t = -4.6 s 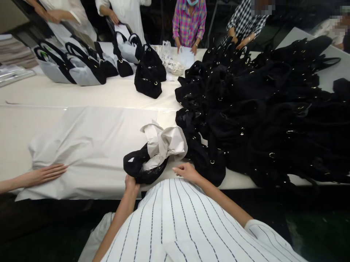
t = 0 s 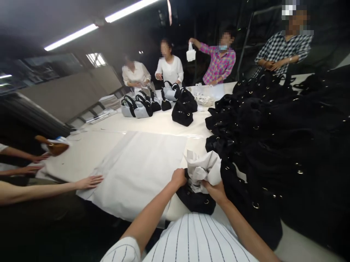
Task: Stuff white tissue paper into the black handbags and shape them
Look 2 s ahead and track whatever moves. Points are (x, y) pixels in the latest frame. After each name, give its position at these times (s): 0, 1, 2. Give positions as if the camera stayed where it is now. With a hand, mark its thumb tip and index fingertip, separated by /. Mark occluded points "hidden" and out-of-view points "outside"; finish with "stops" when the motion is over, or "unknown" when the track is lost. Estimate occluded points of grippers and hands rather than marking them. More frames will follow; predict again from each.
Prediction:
black handbag: (196, 196) (183, 185) (184, 182)
crumpled white tissue paper: (203, 169) (173, 177) (183, 173)
left hand: (181, 178)/(183, 174) (168, 168)/(169, 170) (172, 167)/(173, 170)
right hand: (199, 176)/(204, 167) (179, 182)/(178, 179) (171, 173)/(170, 175)

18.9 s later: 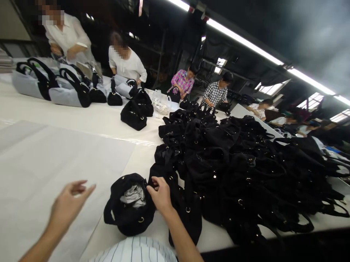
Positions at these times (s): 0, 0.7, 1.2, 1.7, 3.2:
black handbag: (130, 205) (131, 207) (132, 208) (129, 210) (119, 213)
left hand: (95, 187)/(86, 189) (122, 205)/(118, 204) (125, 203)/(117, 202) (122, 208)/(123, 204) (118, 218)/(126, 207)
right hand: (149, 187)/(149, 180) (135, 200)/(137, 193) (137, 203)/(134, 201) (134, 210)/(130, 202) unknown

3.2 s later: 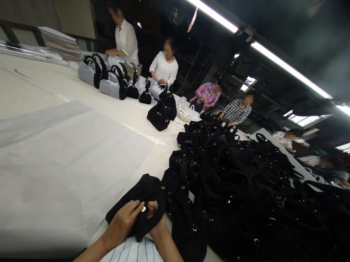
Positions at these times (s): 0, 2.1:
black handbag: (138, 207) (145, 219)

